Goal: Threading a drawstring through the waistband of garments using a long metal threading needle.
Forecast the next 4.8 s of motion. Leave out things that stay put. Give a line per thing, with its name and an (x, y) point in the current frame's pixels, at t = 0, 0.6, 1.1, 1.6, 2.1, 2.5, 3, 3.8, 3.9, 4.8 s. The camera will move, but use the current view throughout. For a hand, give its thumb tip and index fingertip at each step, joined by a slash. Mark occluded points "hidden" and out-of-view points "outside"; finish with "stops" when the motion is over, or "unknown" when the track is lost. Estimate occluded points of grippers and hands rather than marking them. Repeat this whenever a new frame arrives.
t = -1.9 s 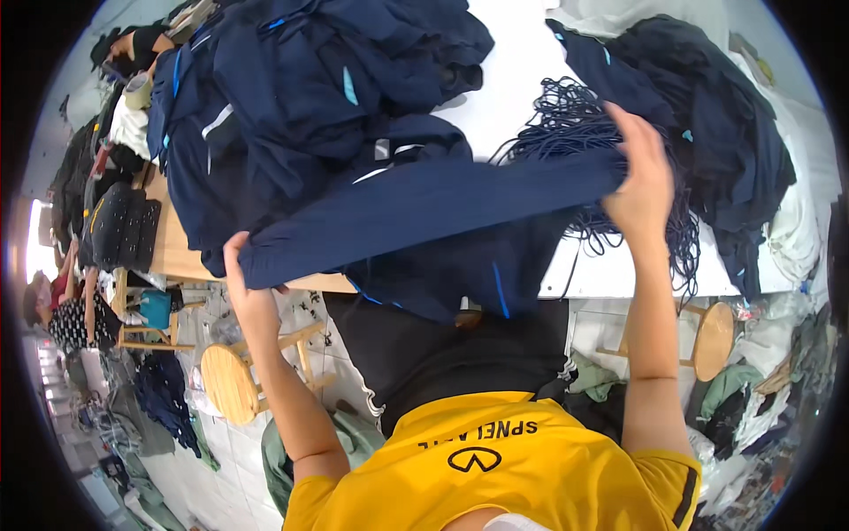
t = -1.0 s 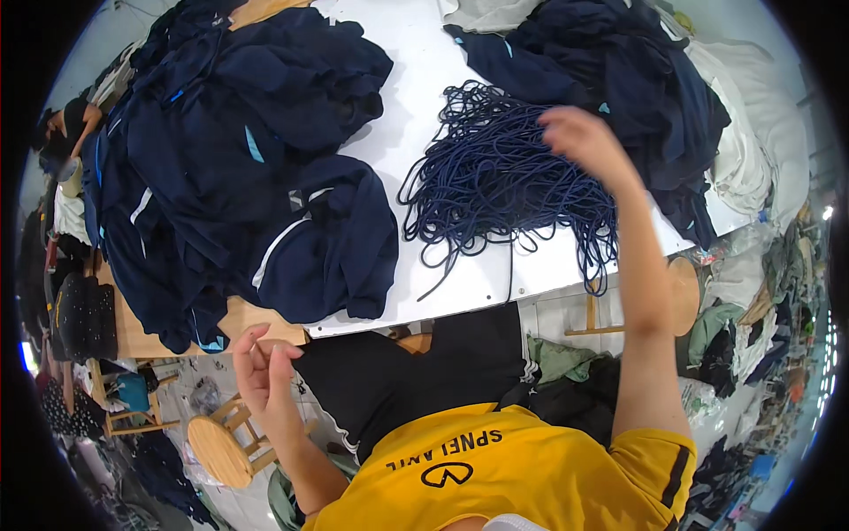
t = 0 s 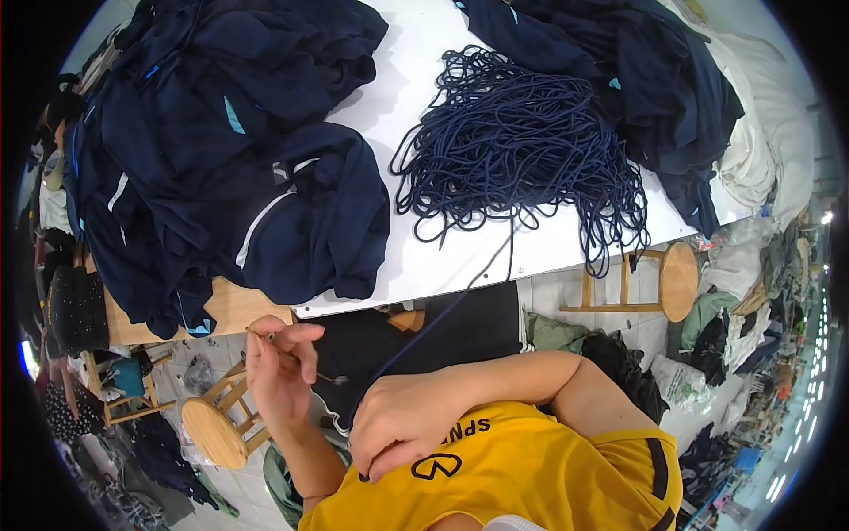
navy garment with white stripe: (316, 212) (316, 212) (316, 212) (316, 212) (316, 212) (316, 212) (316, 212) (316, 212) (316, 212) (331, 261)
long metal threading needle: (302, 362) (333, 345) (332, 318) (322, 310) (311, 301) (316, 304) (320, 307) (333, 334) (335, 316) (425, 183)
navy drawstring: (435, 323) (498, 264) (371, 298) (410, 293) (398, 289) (389, 288) (391, 286) (416, 268) (417, 273) (410, 289)
left hand: (261, 341)/(288, 324) (329, 322)/(346, 318) (286, 279)/(311, 257) (426, 325)/(420, 334) (258, 306)/(279, 284) (266, 311)/(270, 288) (271, 313)/(273, 289) (318, 325)/(318, 306) (341, 321)/(318, 290) (303, 285)/(301, 287)
right hand: (378, 477)/(374, 469) (530, 183)/(519, 179) (430, 315)/(423, 306) (414, 260)/(392, 253) (425, 262)/(412, 247) (407, 287)/(407, 289) (413, 285)/(411, 290) (394, 330)/(383, 271) (398, 315)/(383, 302) (409, 224)/(427, 231)

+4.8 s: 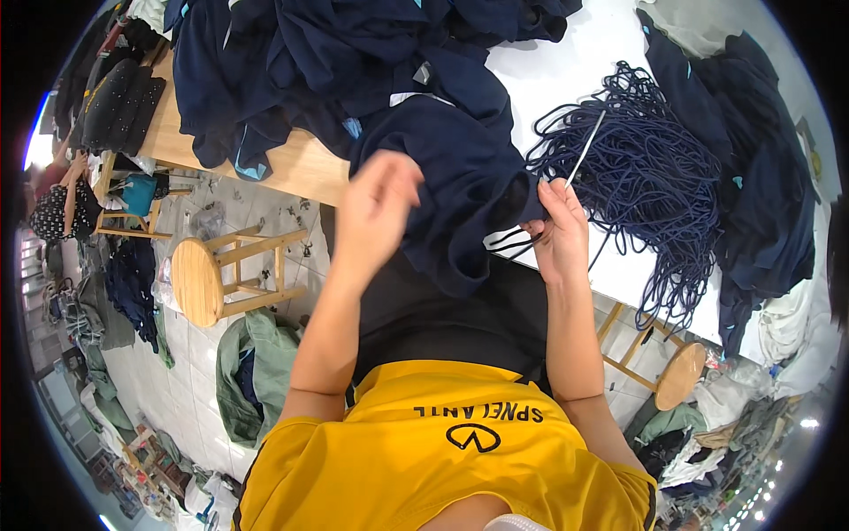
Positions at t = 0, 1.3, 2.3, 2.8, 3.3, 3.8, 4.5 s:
navy garment with white stripe: (444, 173) (401, 168) (433, 147) (442, 188) (444, 198) (460, 211) (453, 217)
long metal threading needle: (580, 159) (563, 168) (569, 138) (577, 137) (561, 140) (629, 137) (499, 205)
navy drawstring: (511, 242) (528, 262) (591, 265) (601, 253) (602, 245) (582, 261) hidden
left hand: (419, 177)/(411, 179) (314, 179)/(305, 164) (330, 125)/(386, 114) (361, 185)/(349, 135) (366, 135)/(378, 152) (394, 144)/(418, 156) (381, 122)/(425, 147)
right hand: (544, 184)/(556, 200) (519, 220)/(535, 219) (523, 196)/(529, 186) (521, 192)/(548, 190) (544, 197)/(550, 188) (586, 176)/(591, 182) (541, 237)/(531, 220)

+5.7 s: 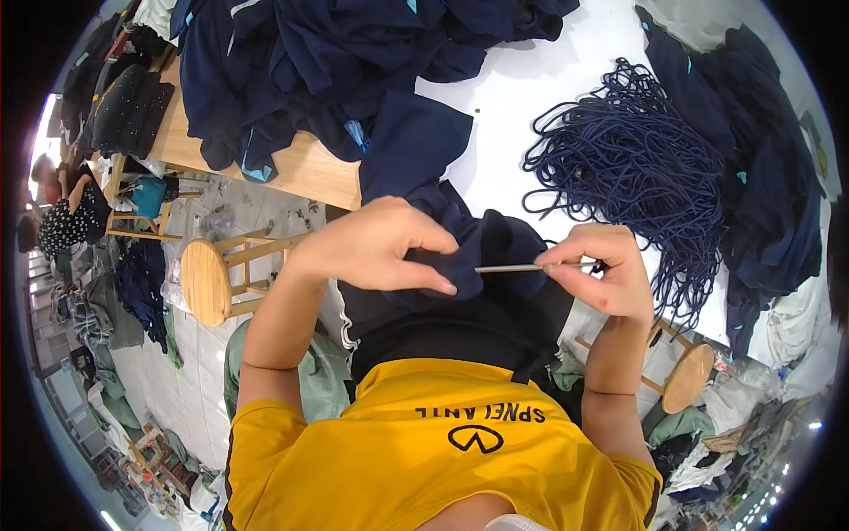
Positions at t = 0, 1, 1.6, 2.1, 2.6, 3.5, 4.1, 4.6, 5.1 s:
navy garment with white stripe: (444, 219) (488, 221) (469, 236) (500, 223) (511, 232) (478, 233) (493, 238) (475, 224) (479, 213)
long metal threading needle: (517, 268) hidden hidden hidden hidden hidden hidden hidden (537, 211)
navy drawstring: (597, 269) hidden hidden hidden hidden hidden hidden hidden (554, 264)
left hand: (447, 288)/(432, 258) (441, 197)/(437, 173) (441, 234)/(449, 227) (481, 246)/(447, 206) (479, 238)/(457, 196) (427, 244)/(436, 213) (479, 283)/(457, 265) (505, 289)/(492, 271) (453, 231)/(450, 214)
right hand: (557, 268)/(546, 261) (594, 209)/(619, 232) (540, 263)/(554, 233) (627, 238)/(641, 256) (642, 252)/(657, 275) (601, 255)/(623, 264) (590, 256)/(604, 255) (527, 268)/(552, 186) (527, 243)/(547, 220)

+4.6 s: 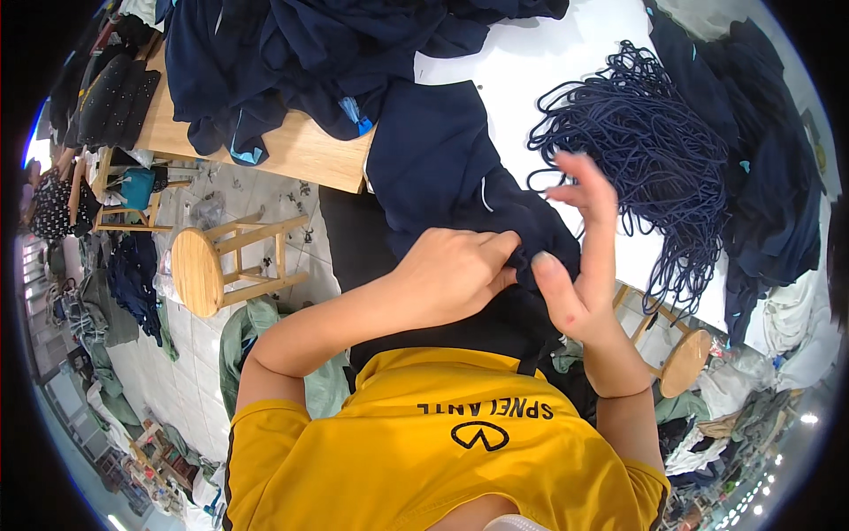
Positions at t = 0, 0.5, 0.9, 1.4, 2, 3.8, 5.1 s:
navy garment with white stripe: (484, 206) (487, 194) (479, 202) (479, 209) (522, 224) (557, 227) (557, 253)
navy drawstring: hidden (565, 248) (565, 250) (587, 260) (541, 288) (647, 297) hidden
left hand: (514, 274)/(500, 255) (460, 213)/(456, 195) (425, 228)/(427, 210) (394, 195)/(393, 173) (504, 194)/(504, 170) (527, 188)/(547, 167) (560, 222)/(564, 202)
right hand: (541, 253)/(569, 167) (535, 226)/(557, 202) (562, 218)/(530, 185) (585, 230)/(585, 236) (562, 202)/(558, 181) (639, 221)/(644, 200) (607, 231)/(616, 197)

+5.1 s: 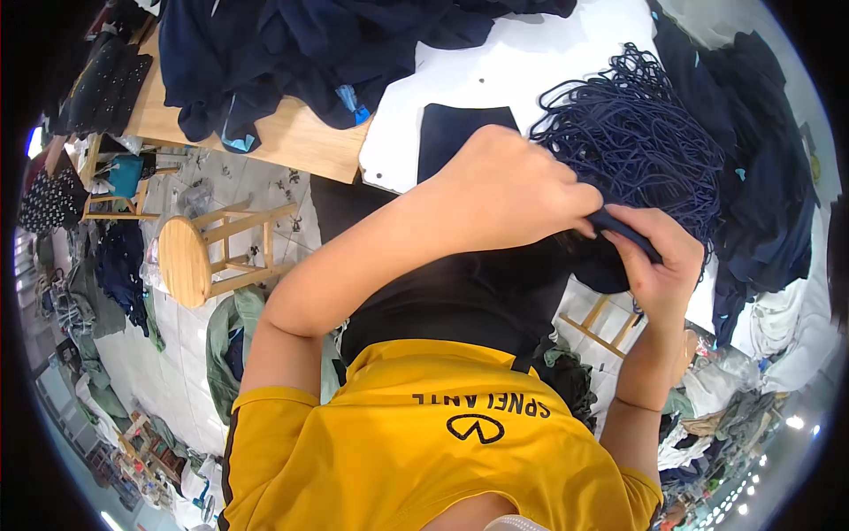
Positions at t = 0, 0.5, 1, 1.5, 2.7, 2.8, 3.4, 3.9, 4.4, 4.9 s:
navy garment with white stripe: (557, 252) (551, 227) (552, 231) (558, 238) hidden hidden (485, 157) (472, 235) (504, 249) (521, 265)
left hand: (562, 222)/(567, 202) (524, 277)/(507, 254) (522, 287)/(512, 258) (508, 295)/(494, 271) unknown
right hand: (608, 233)/(619, 200) (632, 267)/(642, 260) (625, 267)/(637, 261) (659, 278)/(671, 275) (606, 302)/(765, 226) (678, 317)/(812, 259) (616, 225)/(609, 205) (568, 273)/(577, 270) (566, 286)/(578, 282) (559, 292)/(567, 235)

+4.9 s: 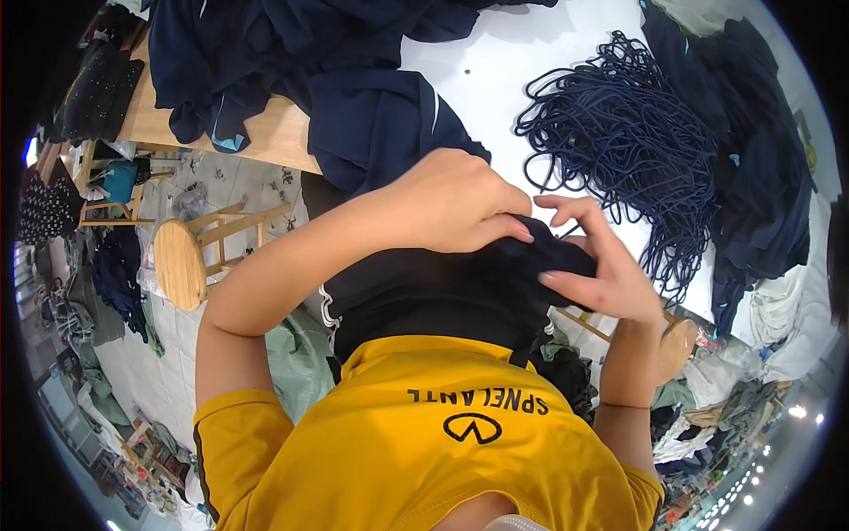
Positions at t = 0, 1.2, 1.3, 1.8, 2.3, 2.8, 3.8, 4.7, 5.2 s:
navy garment with white stripe: (511, 252) (474, 217) (478, 217) (469, 207) (448, 161) (515, 222) (499, 210) (471, 185) (457, 178)
navy drawstring: (570, 231) (577, 211) (577, 212) (561, 229) (546, 244) (624, 291) hidden hidden hidden
left hand: (514, 235)/(502, 218) (448, 263)/(459, 258) (454, 272)/(465, 264) (491, 293)/(452, 272) (374, 101)/(368, 89) (530, 201)/(519, 173) (468, 217)/(474, 199) (503, 256)/(498, 237) (373, 126)/(369, 115)
right hand: (550, 279)/(557, 221) (617, 239)/(609, 242) (612, 242)/(603, 246) (541, 285)/(548, 235) (590, 256)/(601, 183) (624, 206)/(624, 197) (601, 220)/(605, 227) (557, 227)/(580, 233) (591, 250)/(618, 185)

